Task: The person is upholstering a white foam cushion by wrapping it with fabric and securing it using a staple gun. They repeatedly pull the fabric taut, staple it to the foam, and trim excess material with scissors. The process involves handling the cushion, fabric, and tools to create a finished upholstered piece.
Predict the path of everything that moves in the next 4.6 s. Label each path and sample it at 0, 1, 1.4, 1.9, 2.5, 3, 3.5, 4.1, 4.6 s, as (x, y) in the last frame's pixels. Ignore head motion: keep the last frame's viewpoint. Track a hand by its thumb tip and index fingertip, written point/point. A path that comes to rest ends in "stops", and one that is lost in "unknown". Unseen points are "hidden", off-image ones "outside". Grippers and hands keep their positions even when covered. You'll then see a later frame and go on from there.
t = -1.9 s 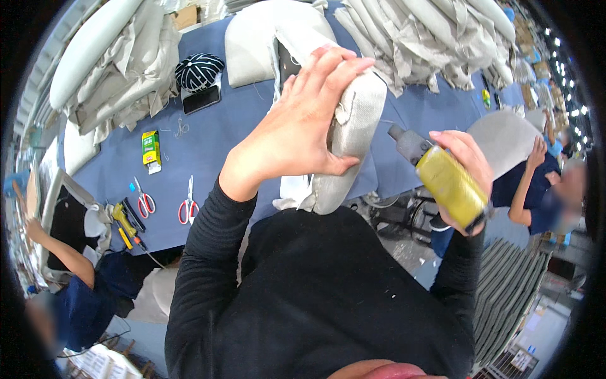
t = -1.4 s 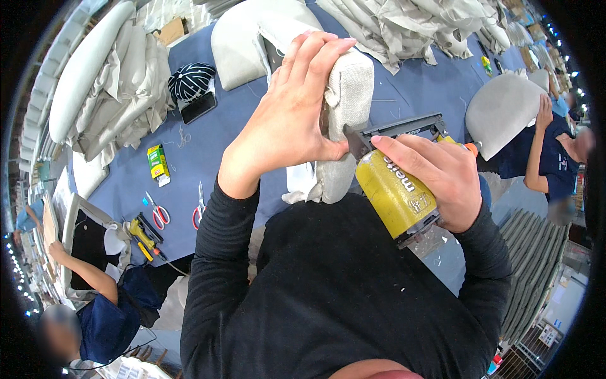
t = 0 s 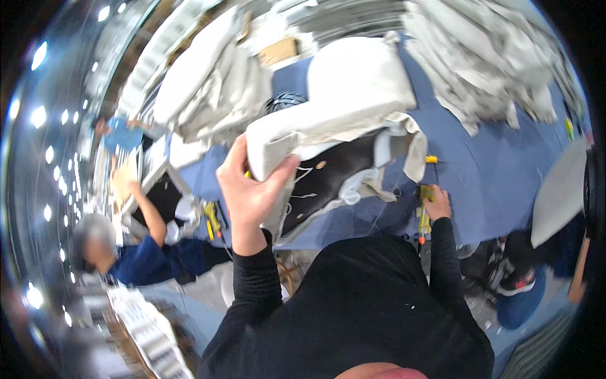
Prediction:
white fabric-covered seat cushion: (327, 156) (378, 206) (367, 197) (341, 183) (325, 211) (308, 185) (307, 180) (336, 205) (334, 209)
long thin metal needle: hidden hidden hidden hidden hidden (479, 166) (469, 156) (382, 209) (328, 217)
left hand: (296, 156)/(271, 130) (342, 262)/(323, 214) (337, 227)/(316, 169) (342, 214)/(311, 156) (320, 250)/(333, 214) (230, 249)/(222, 222) (249, 236)/(247, 201) (383, 220)/(393, 189) (406, 225)/(414, 191)
right hand: (423, 195)/(429, 183) (480, 152)/(476, 145) (442, 205)/(442, 200) (425, 174)/(422, 165) (368, 157)/(351, 141) (438, 157)/(438, 147) (479, 163)/(483, 164) (440, 215)/(440, 199) (417, 226)/(401, 195)

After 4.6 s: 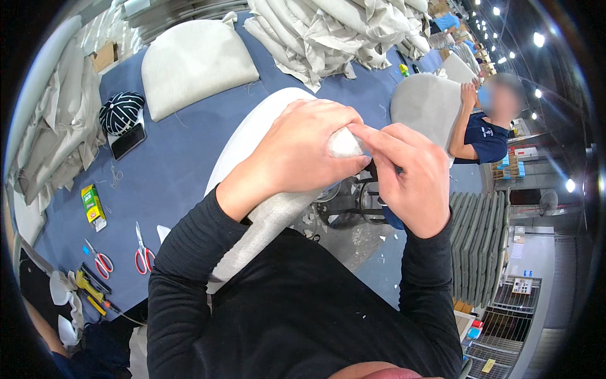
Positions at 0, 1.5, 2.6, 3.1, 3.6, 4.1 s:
white fabric-covered seat cushion: (265, 180) (279, 177) (264, 181) (199, 184) (263, 186) (254, 171)
long thin metal needle: (365, 152) (373, 135) hidden hidden hidden (324, 136)
left hand: (356, 160)/(356, 128) (365, 161)/(366, 134) (201, 214)/(191, 198) (204, 249)/(163, 207) (301, 194)/(304, 132) (323, 178)/(325, 124)
right hand: (381, 152)/(360, 130) (384, 153)/(372, 138) (328, 86)/(322, 86) (348, 43)/(343, 41) (309, 94)/(297, 97) (355, 157)/(338, 139)

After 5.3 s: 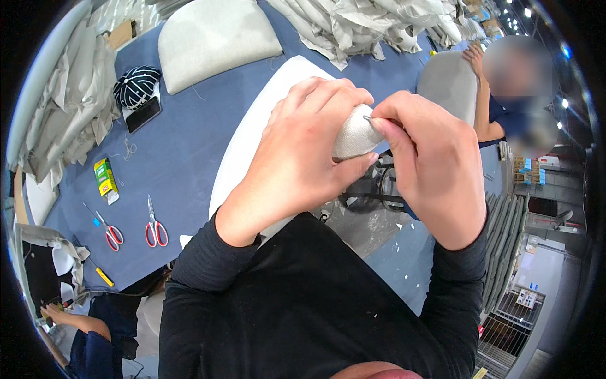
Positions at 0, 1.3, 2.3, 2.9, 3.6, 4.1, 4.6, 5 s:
white fabric-covered seat cushion: (275, 147) (197, 140) (248, 248) (231, 169) (234, 171) (232, 172) (229, 174) (237, 169)
long thin metal needle: (368, 118) hidden (348, 116) stops
left hand: (359, 154)/(367, 100) (177, 205)/(123, 191) (153, 275)/(146, 241) (198, 201)/(172, 193) (236, 115)/(225, 101) (192, 134)/(177, 127) (211, 238)/(190, 234) (194, 135)/(180, 124)
right hand: (389, 126)/(389, 120) (326, 112)/(327, 104) (318, 174)/(298, 147) (281, 185)/(297, 159) (256, 143)/(265, 118) (233, 111)/(240, 96) (291, 168)/(294, 148) (309, 163)/(306, 153)

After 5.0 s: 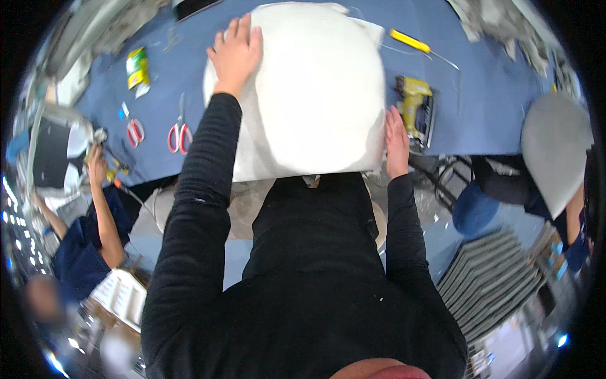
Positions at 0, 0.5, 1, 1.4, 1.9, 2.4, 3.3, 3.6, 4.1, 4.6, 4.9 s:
white fabric-covered seat cushion: (303, 93) (314, 93) (315, 95) (313, 94) (304, 98) (273, 43) (240, 44) (222, 53) (220, 31) (222, 20) (225, 26)
yellow pneumatic staple gun: (416, 109) (416, 109) (416, 109) (416, 109) (416, 109) (416, 109) (413, 97) (412, 101) (169, 188) (169, 210) (186, 214)
left hand: (260, 34)/(245, 18) (374, 75)/(377, 55) (369, 76)/(375, 57) (284, 114)/(287, 89) (208, 108)/(211, 108) (230, 20)/(273, 22) (165, 54)/outside (119, 30)/(148, 31) (146, 99)/(136, 3) (145, 110)/(135, 4) (145, 115)/(135, 4)
right hand: (394, 123)/(393, 108) (414, 150)/(394, 134) (413, 129)/(395, 111) (412, 134)/(384, 119) (393, 112)/(380, 101) (239, 150)/(313, 13) (398, 110)/(413, 89) (390, 89)/(397, 65) (214, 139)/(189, 67) (220, 149)/(176, 80) (221, 152)/(179, 84)

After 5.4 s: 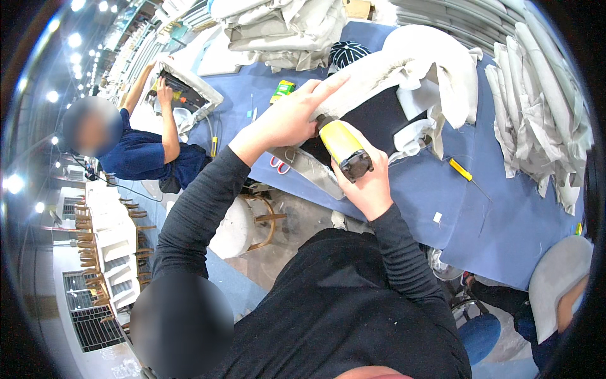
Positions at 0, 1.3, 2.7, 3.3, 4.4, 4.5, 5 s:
white fabric-covered seat cushion: (369, 112) (429, 194) (425, 194) (389, 167) (418, 181) (421, 186) (491, 65)
yellow pneumatic staple gun: (343, 147) hidden hidden (445, 217) stops
left hand: (312, 123)/(345, 76) (380, 165)/(373, 161) (367, 160)/(372, 162) (302, 158)/(304, 119) (383, 204)/(405, 161) (365, 165)/(367, 149) (369, 33)/(359, 18)
right hand: (337, 164)/(340, 123) (491, 198)/(485, 201) (486, 217)/(479, 214) (504, 190)/(490, 173) (478, 158)/(469, 147) (488, 166)/(475, 154) unknown

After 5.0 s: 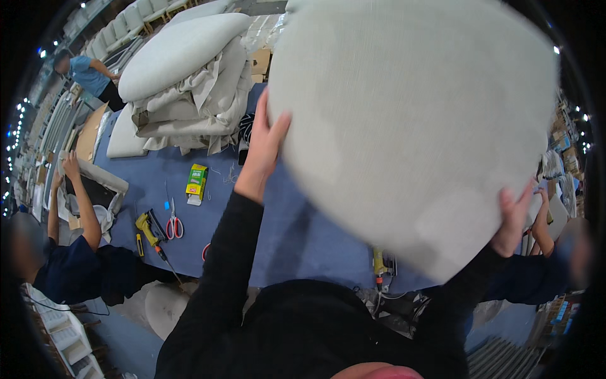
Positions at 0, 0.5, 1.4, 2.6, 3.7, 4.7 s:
white fabric-covered seat cushion: (412, 128) (342, 104) stops
white fabric-covered seat cushion: (524, 108) (524, 108) (524, 108) (292, 130) (308, 312) (378, 292)
left hand: (289, 124)/(274, 101) (288, 219)/(281, 202) (482, 144)/(492, 129) (237, 219)/(235, 209) (234, 256)/(226, 245) (376, 224)/(381, 216)
right hand: (491, 189)/(515, 154) (356, 145)/(337, 126) (382, 283)/(382, 277) (441, 273)/(472, 198) (342, 333)/(348, 312) (432, 327)/(434, 304)

